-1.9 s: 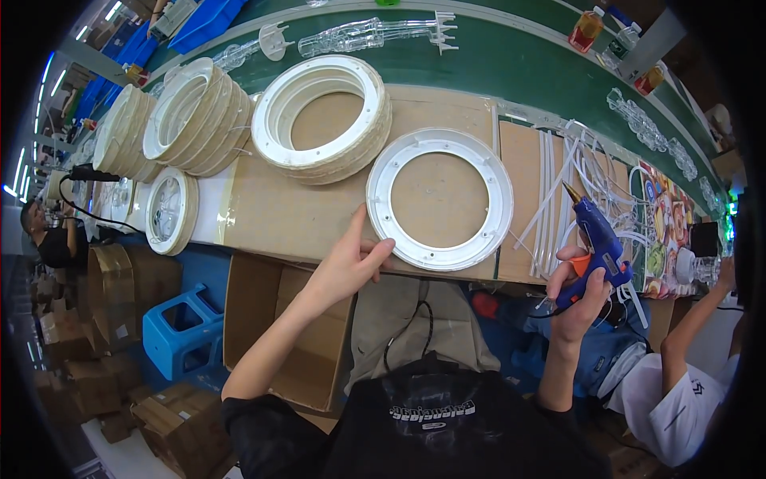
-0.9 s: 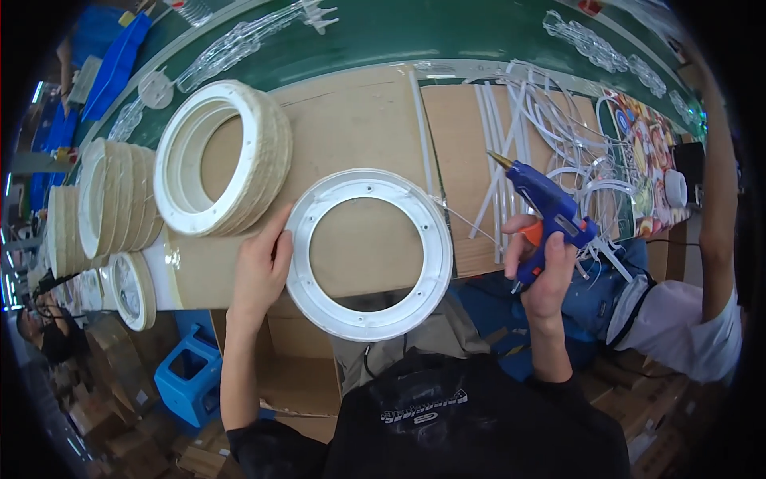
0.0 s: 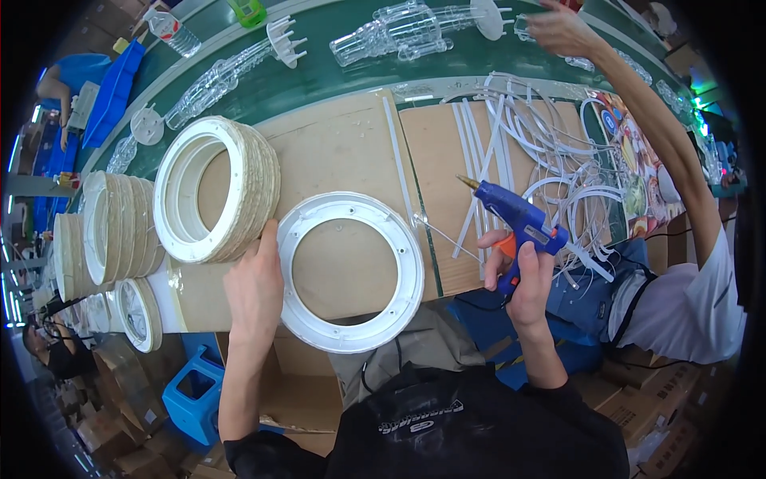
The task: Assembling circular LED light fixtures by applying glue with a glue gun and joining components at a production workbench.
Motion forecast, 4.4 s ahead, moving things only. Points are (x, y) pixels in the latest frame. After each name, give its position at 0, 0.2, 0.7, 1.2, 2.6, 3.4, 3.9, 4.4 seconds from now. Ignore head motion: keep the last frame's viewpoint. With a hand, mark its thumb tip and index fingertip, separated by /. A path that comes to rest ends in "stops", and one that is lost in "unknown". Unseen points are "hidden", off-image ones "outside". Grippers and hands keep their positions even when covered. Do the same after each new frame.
white plastic ring housing: (347, 272) (362, 265) (332, 241) stops
blue hot glue gun: (517, 218) (511, 222) (459, 276) (422, 276) (434, 122) (419, 133) stops
white LED strip with wires: hidden hidden hidden hidden hidden hidden (554, 130) (579, 139)
left hand: (269, 253)/(270, 223) (283, 240)/(285, 214) (269, 223)/(264, 189) (257, 212)/(262, 178) (296, 277)/(295, 273) stops
right hand: (530, 237)/(500, 215) (522, 241)/(495, 218) (466, 294)/(441, 277) (433, 291)/(412, 275) (436, 128)/(429, 143) (462, 163)/(476, 172) (550, 136)/(559, 133) (594, 124)/(588, 131)

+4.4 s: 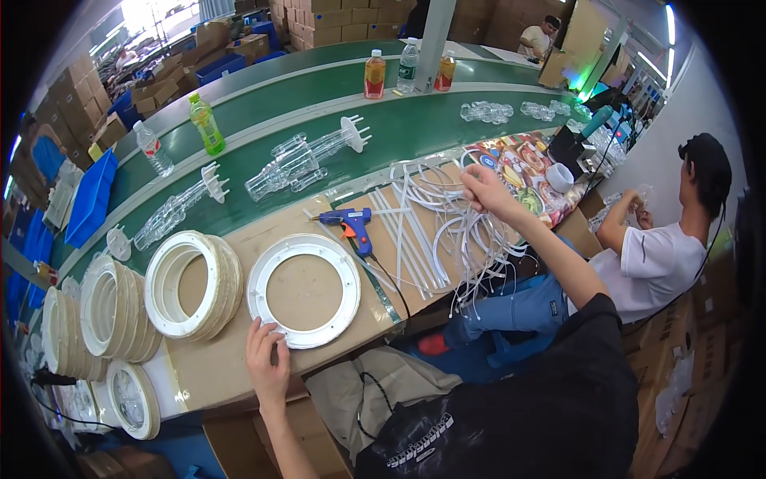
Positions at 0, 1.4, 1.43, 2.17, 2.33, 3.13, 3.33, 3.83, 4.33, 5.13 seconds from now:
white LED strip with wires: (461, 182) (389, 239) (379, 237) (281, 271) (301, 295) (290, 247) (294, 244) (299, 253) stops
left hand: (280, 343)/(280, 339) (331, 312)/(345, 301) (315, 314)/(330, 303) (236, 323)/(245, 319) (243, 325)/(244, 323) (262, 292)/(263, 272) (260, 290)/(262, 271) (263, 287)/(266, 270) (263, 282)/(265, 267) (276, 318)/(273, 288)
right hand: (467, 166)/(466, 173) (453, 209)/(444, 221) (453, 216)/(444, 227) (348, 301)/(337, 299) (366, 292)/(361, 293) (337, 253)/(325, 249) (336, 244)/(325, 244) (334, 262)/(325, 259) stops

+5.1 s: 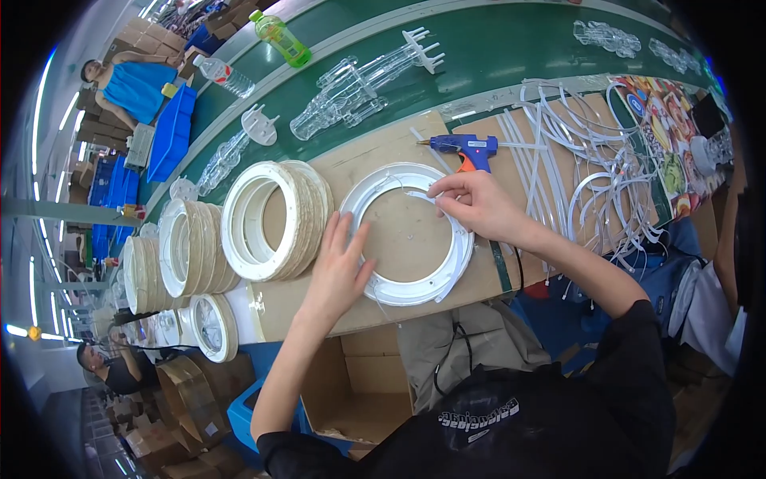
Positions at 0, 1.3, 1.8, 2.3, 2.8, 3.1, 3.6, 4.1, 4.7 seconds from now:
white plastic ring housing: (407, 235) (416, 257) (416, 257) (419, 254) (422, 252) (419, 254) (413, 258) (419, 254) (418, 254)
white LED strip with wires: (401, 186) (401, 201) (408, 196) (408, 196) (407, 196) (406, 195) (399, 202) (405, 197) (404, 196)
left hand: (365, 259)/(364, 225) (389, 297)/(382, 251) (386, 299)/(380, 231) (389, 301)/(389, 233) unknown
right hand: (442, 201)/(431, 197) (459, 199)/(448, 194) unknown

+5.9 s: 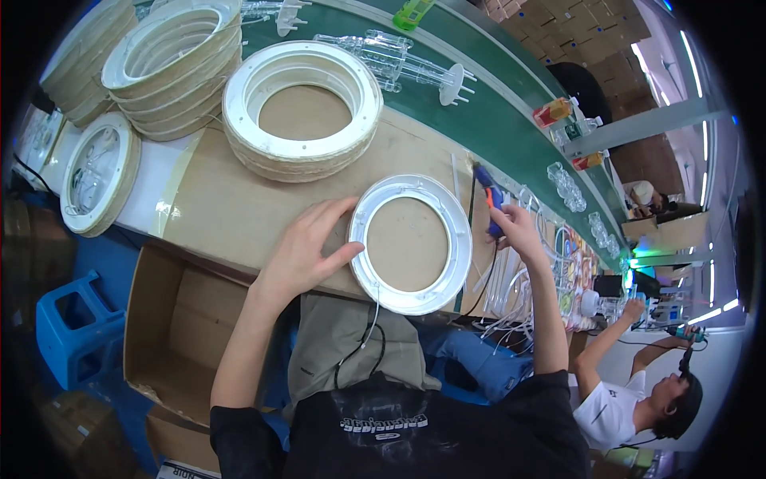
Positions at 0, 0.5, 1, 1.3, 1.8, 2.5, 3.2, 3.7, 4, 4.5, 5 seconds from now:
blue hot glue gun: (491, 192) (503, 181) (457, 201) (454, 202) (453, 200) (455, 202) (456, 202) (455, 203) (455, 204) (433, 235) (425, 231)
right hand: (491, 209)/(490, 217) (500, 217)/(500, 201) (459, 233)/(455, 229) (456, 233)/(453, 231) (456, 230)/(454, 231) (458, 231)/(457, 233) (458, 232)/(458, 235) (458, 234)/(459, 237) (458, 234)/(458, 237) (442, 266)/(436, 264) (431, 264)/(429, 263)

